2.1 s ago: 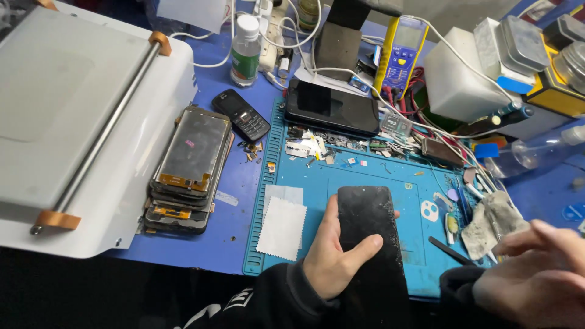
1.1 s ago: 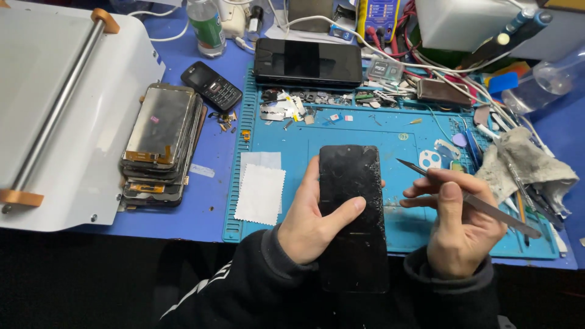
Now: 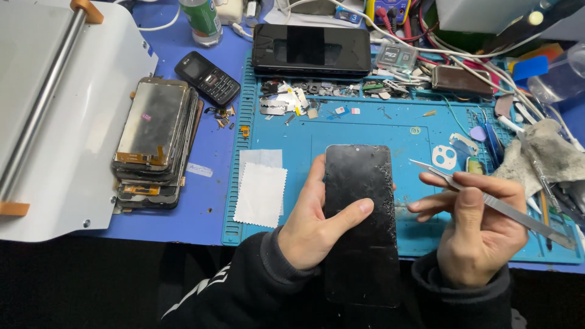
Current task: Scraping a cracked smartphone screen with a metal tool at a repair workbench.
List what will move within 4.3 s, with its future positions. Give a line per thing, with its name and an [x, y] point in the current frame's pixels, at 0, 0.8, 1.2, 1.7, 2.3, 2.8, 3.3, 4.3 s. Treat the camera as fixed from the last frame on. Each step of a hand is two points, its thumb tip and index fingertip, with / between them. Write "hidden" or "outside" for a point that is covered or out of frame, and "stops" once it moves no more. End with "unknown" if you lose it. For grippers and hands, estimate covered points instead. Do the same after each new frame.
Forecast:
metal scalpel: [492, 202] [468, 201] [459, 197] [467, 194] [454, 197] [452, 198] [461, 190] [461, 200]
left hand: [367, 203]/[357, 153] [371, 207]/[360, 162] [368, 204]/[356, 160] [369, 206]/[358, 162] [369, 209]/[359, 165] stops
right hand: [470, 187]/[465, 179] [462, 190]/[457, 189] [447, 194]/[447, 191] [484, 203]/[463, 189] [457, 197]/[438, 201] [453, 191]/[445, 190] [450, 190]/[445, 191] [458, 193]/[466, 194]

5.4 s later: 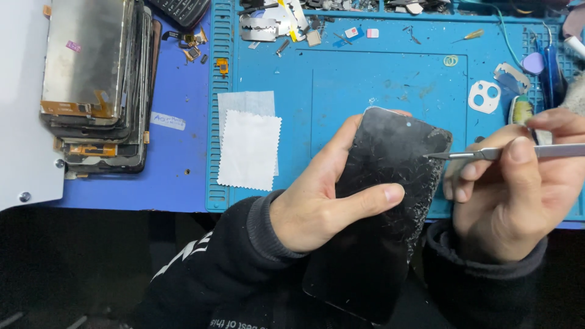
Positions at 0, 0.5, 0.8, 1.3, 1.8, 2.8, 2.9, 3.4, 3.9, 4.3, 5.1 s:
cracked black smartphone: [378, 215] [379, 207] [377, 197] [359, 166] [363, 170] [372, 179] [373, 180] [380, 190] [381, 192] [381, 195] [380, 199]
metal scalpel: [523, 153] [525, 143] [550, 151] [519, 165] [496, 179] [550, 150] [558, 165] [566, 145] [540, 160] [524, 157] [524, 149]
left hand: [396, 193]/[401, 129] [396, 188]/[396, 124] [390, 175]/[384, 116] [359, 141]/[337, 79] [366, 146]/[349, 91] [380, 159]/[365, 97] [383, 161]/[368, 97] [392, 174]/[382, 108] [394, 177]/[387, 108] [394, 181]/[388, 109] [400, 179]/[395, 123]
right hand: [524, 143]/[532, 134] [534, 148]/[499, 158] [571, 163]/[527, 161] [468, 138]/[458, 135] [441, 140]/[428, 131] [532, 131]/[489, 116] [559, 145]/[513, 123] [559, 157]/[559, 137] [555, 158]/[521, 155] [522, 142]/[515, 142] [528, 134]/[501, 152]

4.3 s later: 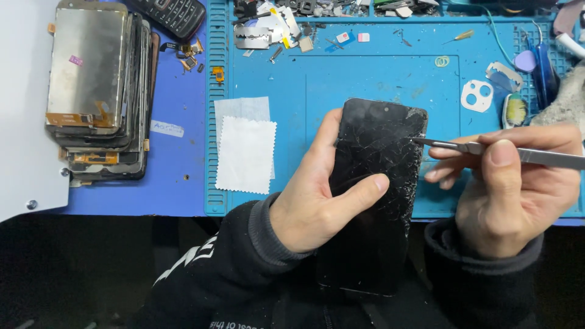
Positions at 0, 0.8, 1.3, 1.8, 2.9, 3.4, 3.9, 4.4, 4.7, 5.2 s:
metal scalpel: [512, 154] [512, 147] [514, 142] [521, 163] [518, 165] [510, 159] [519, 174] [496, 183] [476, 209] [499, 192]
left hand: [385, 181]/[377, 111] [390, 179]/[384, 125] [389, 178]/[385, 124] [387, 176]/[384, 119] [384, 172]/[376, 106] [389, 174]/[376, 114] [381, 166]/[373, 104] [384, 171]/[372, 103] [382, 168]/[372, 107] [383, 165]/[371, 110]
right hand: [508, 140]/[503, 140] [514, 132]/[490, 151] [516, 136]/[486, 149] [498, 161]/[487, 153] [506, 154]/[495, 148] [493, 141]/[486, 151] [499, 159]/[508, 148] [467, 158]/[480, 158] [433, 179]/[454, 173] [462, 159]/[470, 161]

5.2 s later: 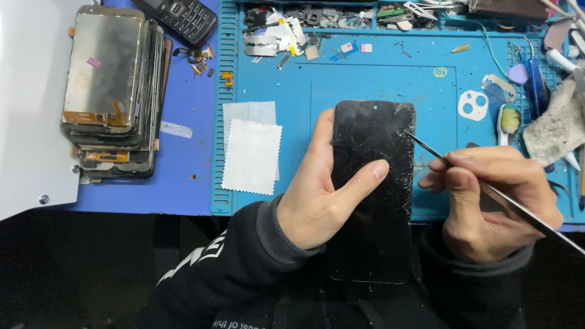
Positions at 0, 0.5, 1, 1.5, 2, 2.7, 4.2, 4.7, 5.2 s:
metal scalpel: [494, 193] [464, 205] [504, 197] [459, 206] [488, 196] [474, 193] [488, 157] [513, 149] [515, 163]
left hand: [383, 166]/[372, 114] [382, 166]/[371, 115] [381, 165]/[370, 111] [378, 165]/[365, 104] [379, 166]/[363, 104] [382, 169]/[367, 106] stops
right hand: [458, 162]/[466, 164] [422, 171]/[440, 170] [473, 171]/[486, 162] [421, 173]/[437, 172] [461, 152]/[472, 163] [443, 156]/[456, 156] [432, 133]/[433, 135] [495, 148]/[483, 136] [503, 153]/[514, 158]

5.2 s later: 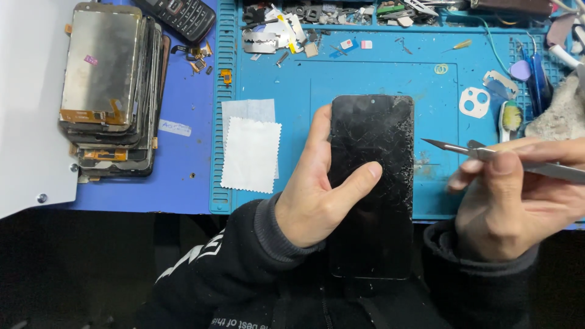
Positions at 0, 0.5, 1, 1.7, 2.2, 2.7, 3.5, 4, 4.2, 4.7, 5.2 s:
cracked black smartphone: [372, 186] [372, 186] [372, 181] [369, 202] [370, 196] [376, 187] [373, 185] [373, 199] [373, 200] [375, 198] [382, 194]
metal scalpel: [516, 164] [502, 170] [506, 188] [514, 183] [506, 190] [507, 204] [511, 177] [509, 174] [508, 175] [508, 181] [520, 169]
left hand: [377, 169]/[367, 110] [376, 169]/[364, 109] [389, 173]/[366, 113] [391, 183]/[383, 124] [392, 180]/[380, 119] [391, 183]/[369, 111] [391, 179]/[369, 110] [391, 185]/[381, 121] [392, 186]/[382, 122] [394, 188]/[383, 124] [397, 199]/[381, 125]
right hand: [504, 154]/[515, 159] [489, 157]/[503, 157] [497, 170]/[517, 156] [507, 167]/[515, 162] [493, 188]/[476, 168] [480, 187]/[483, 175] [506, 169]/[502, 159] [510, 167]/[508, 160] [507, 168]/[507, 154] [497, 177]/[494, 163] [519, 168]/[496, 162]

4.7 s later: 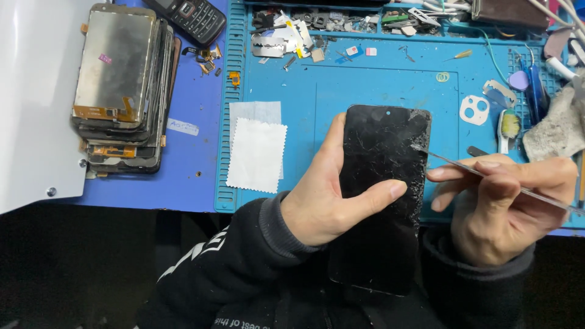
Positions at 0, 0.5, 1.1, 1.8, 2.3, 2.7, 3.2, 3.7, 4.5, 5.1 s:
cracked black smartphone: [380, 199] [387, 196] [379, 188] [380, 187] [379, 183] [384, 191] [385, 196] [384, 196] [383, 200] [386, 195]
metal scalpel: [510, 186] [521, 174] [500, 179] [507, 172] [503, 171] [507, 173] [506, 174] [503, 184] [506, 183] [512, 177]
left hand: [400, 189]/[389, 126] [402, 201]/[387, 127] [399, 178]/[382, 114] [397, 178]/[377, 110] [397, 181]/[371, 110] [400, 184]/[385, 117] [399, 186]/[387, 116] [399, 189]/[387, 119] [399, 187]/[390, 121] [402, 197]/[390, 123]
right hand: [500, 181]/[496, 168] [521, 173]/[497, 167] [473, 160]/[479, 162] [532, 165]/[515, 166] [507, 166]/[501, 165] [507, 171]/[500, 165] [505, 177]/[508, 164] [507, 181]/[496, 171] [509, 179]/[506, 167] [512, 179]/[506, 168]

